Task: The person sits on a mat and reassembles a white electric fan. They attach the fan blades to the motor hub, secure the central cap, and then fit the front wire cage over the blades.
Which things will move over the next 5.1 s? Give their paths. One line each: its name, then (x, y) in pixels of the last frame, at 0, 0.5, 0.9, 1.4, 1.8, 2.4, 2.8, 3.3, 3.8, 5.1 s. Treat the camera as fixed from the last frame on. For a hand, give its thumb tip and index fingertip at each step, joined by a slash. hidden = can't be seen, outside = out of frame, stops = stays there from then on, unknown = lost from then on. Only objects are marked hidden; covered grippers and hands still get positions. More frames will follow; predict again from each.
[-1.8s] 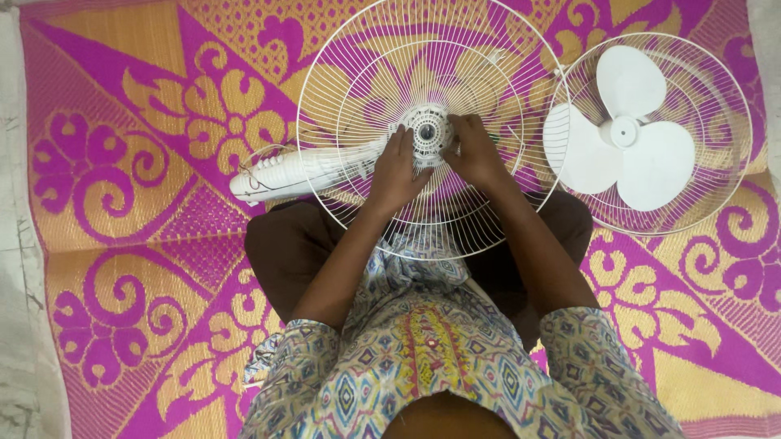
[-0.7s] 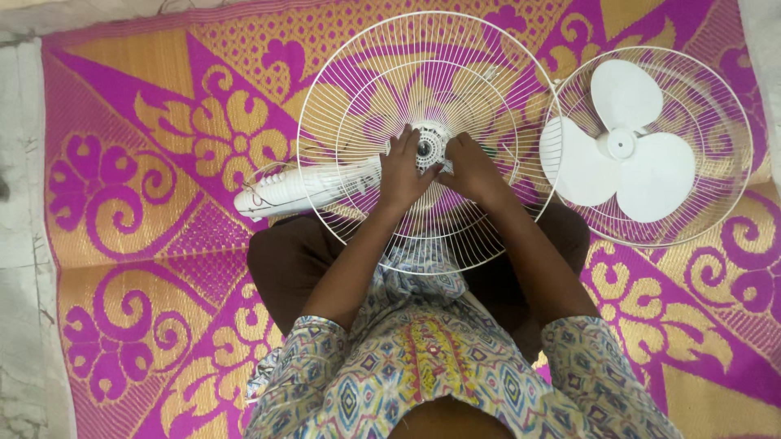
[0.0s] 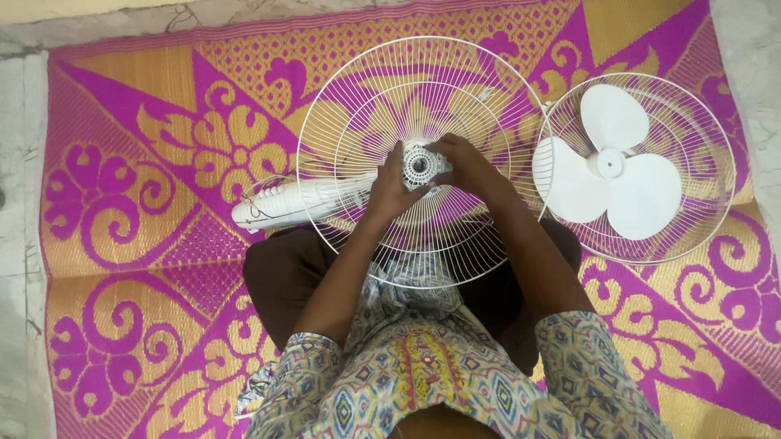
left hand: (435, 189)/(397, 141) (430, 201)/(392, 140) stops
right hand: (433, 185)/(424, 149) (414, 189)/(435, 160) (421, 193)/(412, 141) (413, 186)/(433, 149) (416, 197)/(418, 140) (414, 186)/(431, 148) (414, 189)/(433, 148) (415, 187)/(435, 148) (416, 188)/(438, 149) (413, 189)/(443, 155)

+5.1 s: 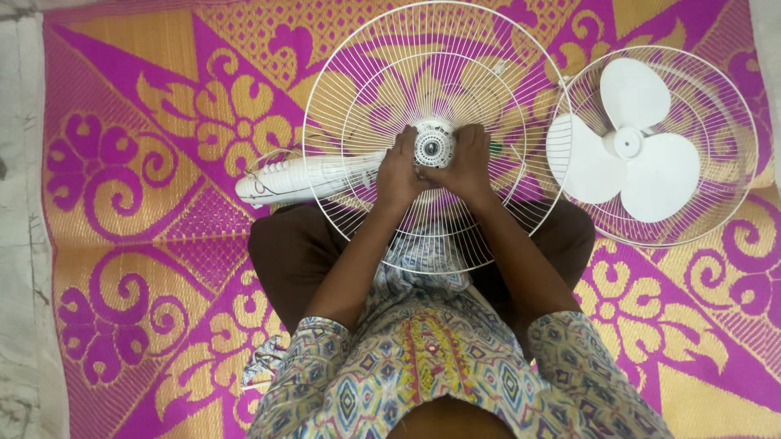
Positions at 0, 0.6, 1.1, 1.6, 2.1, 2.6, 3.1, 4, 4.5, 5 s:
left hand: (440, 186)/(410, 127) (435, 183)/(408, 124) (442, 186)/(404, 125) (440, 183)/(407, 122) (445, 171)/(405, 125) (450, 161)/(423, 123) (438, 175)/(447, 133) (451, 161)/(429, 119) (439, 177)/(449, 126) (442, 174)/(422, 119)
right hand: (422, 169)/(455, 134) (429, 172)/(453, 144) (434, 173)/(440, 124) (422, 169)/(454, 140) (458, 169)/(470, 128) (526, 141)/(552, 105) (525, 146)/(552, 108) (529, 147)/(551, 119) (530, 148)/(553, 122) (530, 153)/(554, 124)

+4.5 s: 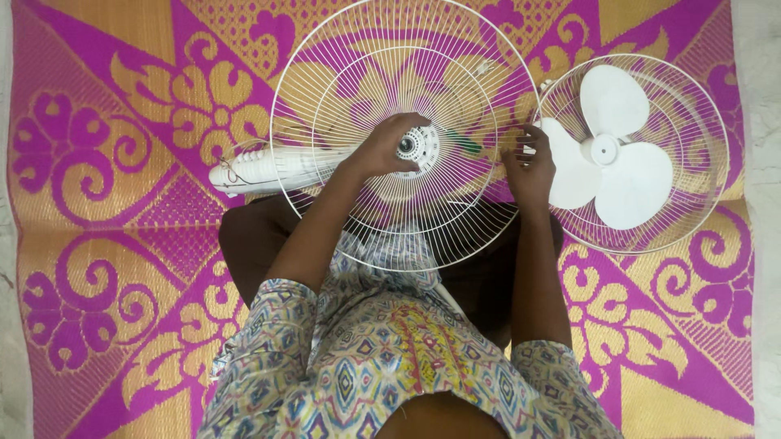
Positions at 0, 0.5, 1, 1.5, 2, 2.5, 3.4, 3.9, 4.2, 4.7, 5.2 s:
left hand: (418, 173)/(428, 123) (421, 171)/(403, 116) (411, 181)/(384, 109) (404, 186)/(389, 112) (403, 185)/(391, 114) (402, 189)/(389, 116) stops
right hand: (505, 149)/(526, 125) (504, 154)/(527, 127) (417, 169)/(417, 121) (392, 167)/(420, 124) (410, 172)/(409, 117) (397, 161)/(428, 136) (408, 176)/(411, 120) (396, 173)/(428, 130) (406, 173)/(401, 123) (389, 159)/(428, 133) (400, 172)/(410, 123)

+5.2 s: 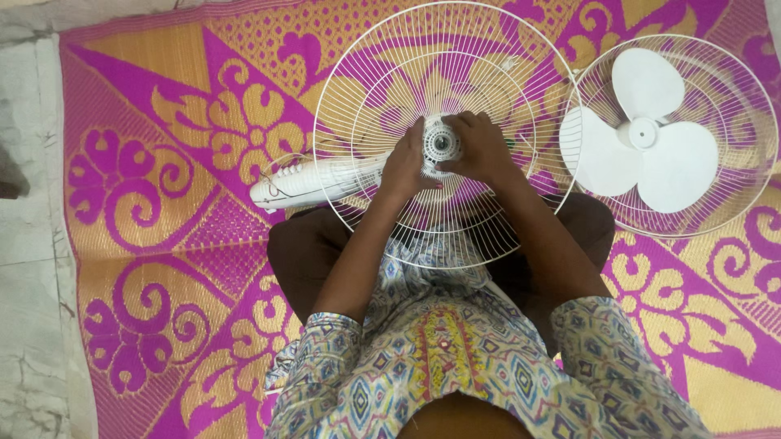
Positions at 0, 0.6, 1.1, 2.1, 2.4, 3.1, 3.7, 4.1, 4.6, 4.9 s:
white wire rear fan guard: (447, 135) (447, 135) (444, 135) (442, 136) (443, 138) (445, 145) (443, 150) stops
left hand: (442, 187)/(419, 117) (442, 188)/(419, 117) (441, 188)/(416, 119) (440, 189)/(415, 119) (440, 190)/(415, 120) (442, 195)/(415, 127) (442, 195)/(417, 130) stops

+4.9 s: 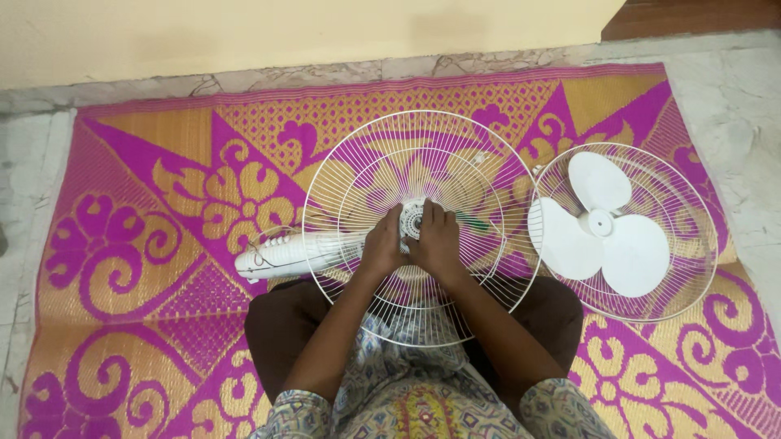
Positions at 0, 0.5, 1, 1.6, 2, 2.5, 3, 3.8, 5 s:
left hand: (413, 261)/(398, 206) (422, 268)/(399, 207) (419, 267)/(396, 205) (419, 266)/(395, 206) (415, 264)/(394, 204) (421, 266)/(396, 205) (422, 266)/(397, 207) (412, 261)/(396, 207) (423, 263)/(378, 198)
right hand: (407, 242)/(429, 200) (425, 253)/(413, 207) (423, 252)/(418, 210) (408, 249)/(422, 209) (401, 243)/(425, 207) (423, 250)/(414, 209) (419, 248)/(423, 208) (404, 241)/(430, 209) (417, 245)/(428, 204)

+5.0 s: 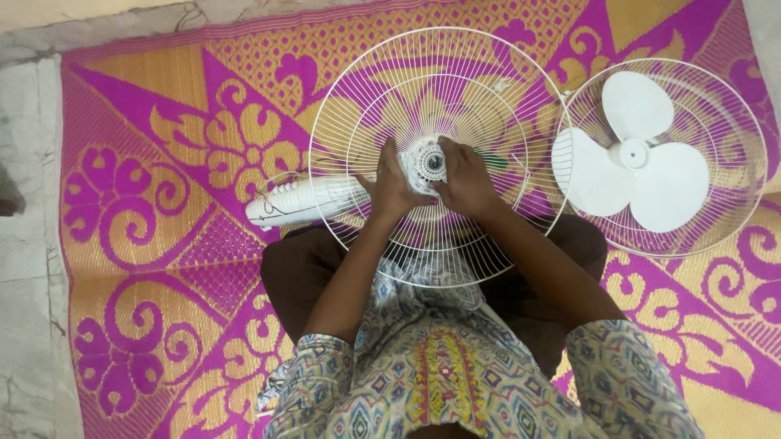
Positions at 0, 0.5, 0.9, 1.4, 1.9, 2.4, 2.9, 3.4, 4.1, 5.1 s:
white plastic locking nut: (432, 162) (428, 156) (439, 158) (443, 158) (444, 151) (437, 141) (429, 142) stops
white wire rear fan guard: (439, 156) (435, 149) (448, 147) (451, 149) (453, 142) (450, 133) (439, 135) (440, 138) (442, 130) (438, 130)
left hand: (440, 205)/(388, 138) (401, 193)/(376, 142) (350, 193)/(320, 175) (350, 197)/(328, 176) (373, 211)/(339, 191) (389, 222)/(346, 202) (325, 178)/(309, 174) (331, 174)/(316, 147) (341, 169)/(321, 147) (351, 183)/(319, 164)
right hand: (432, 186)/(443, 140) (429, 185)/(434, 133) (438, 185)/(437, 134) (437, 188)/(444, 136) (429, 174)/(447, 127) (419, 160)/(445, 119) (426, 171)/(436, 115) (422, 166)/(431, 128) (426, 156)/(447, 118) (422, 159)/(445, 123)

